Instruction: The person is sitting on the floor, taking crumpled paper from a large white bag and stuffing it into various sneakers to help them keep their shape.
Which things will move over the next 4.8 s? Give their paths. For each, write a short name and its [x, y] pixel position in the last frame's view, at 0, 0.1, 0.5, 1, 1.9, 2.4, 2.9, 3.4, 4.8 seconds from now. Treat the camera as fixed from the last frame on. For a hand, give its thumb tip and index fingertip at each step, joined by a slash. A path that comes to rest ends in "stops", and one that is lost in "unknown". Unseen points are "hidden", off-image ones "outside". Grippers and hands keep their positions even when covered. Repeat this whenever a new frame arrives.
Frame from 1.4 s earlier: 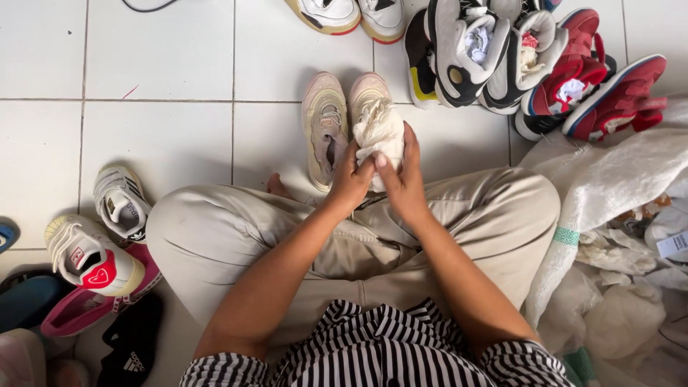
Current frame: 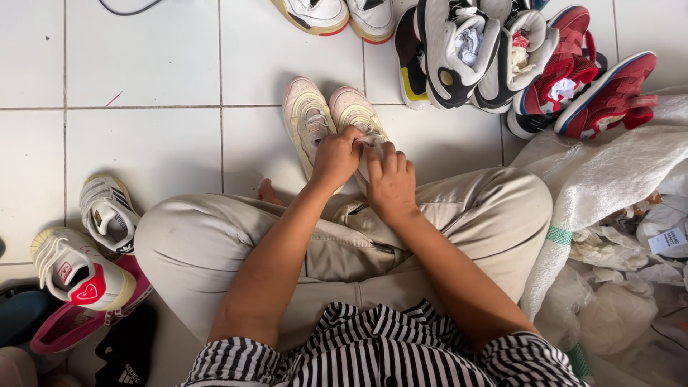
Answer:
crumpled white tissue paper: [617, 317] [617, 317] [617, 317] [617, 317] [617, 317] [617, 317] [617, 317] [617, 317] [593, 280]
left hand: [361, 142]/[359, 139] [360, 142]/[358, 139] [360, 143]/[359, 139] [367, 148]/[363, 146] [360, 142]/[357, 137] [365, 149]/[364, 131] [355, 149]/[350, 125] [352, 142]/[346, 119] [596, 247]/[623, 237]
right hand: [368, 178]/[369, 147] [364, 188]/[379, 148] [373, 173]/[377, 159] [370, 171]/[388, 133] [369, 160]/[384, 127] [376, 142]/[388, 132] [376, 163]/[383, 150] [372, 135]/[388, 128] [592, 295]/[651, 295]

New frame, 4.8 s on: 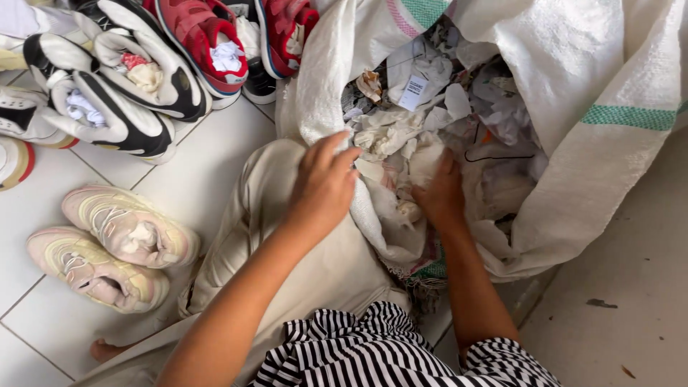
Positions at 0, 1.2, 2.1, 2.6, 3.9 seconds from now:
cream and pink sneaker: [97, 271] [97, 271] [97, 271] [97, 271] [115, 286]
crumpled white tissue paper: [427, 161] [104, 266] [149, 289] [204, 295] [138, 304]
left hand: [352, 173]/[356, 151] [115, 307]/[105, 283] [167, 292]/[163, 271] [167, 297]/[160, 284] [95, 283]/[91, 270]
right hand: [415, 188]/[450, 150] [148, 326]/[91, 310] [167, 324]/[149, 271] [192, 291]/[189, 254] [165, 327]/[135, 280]

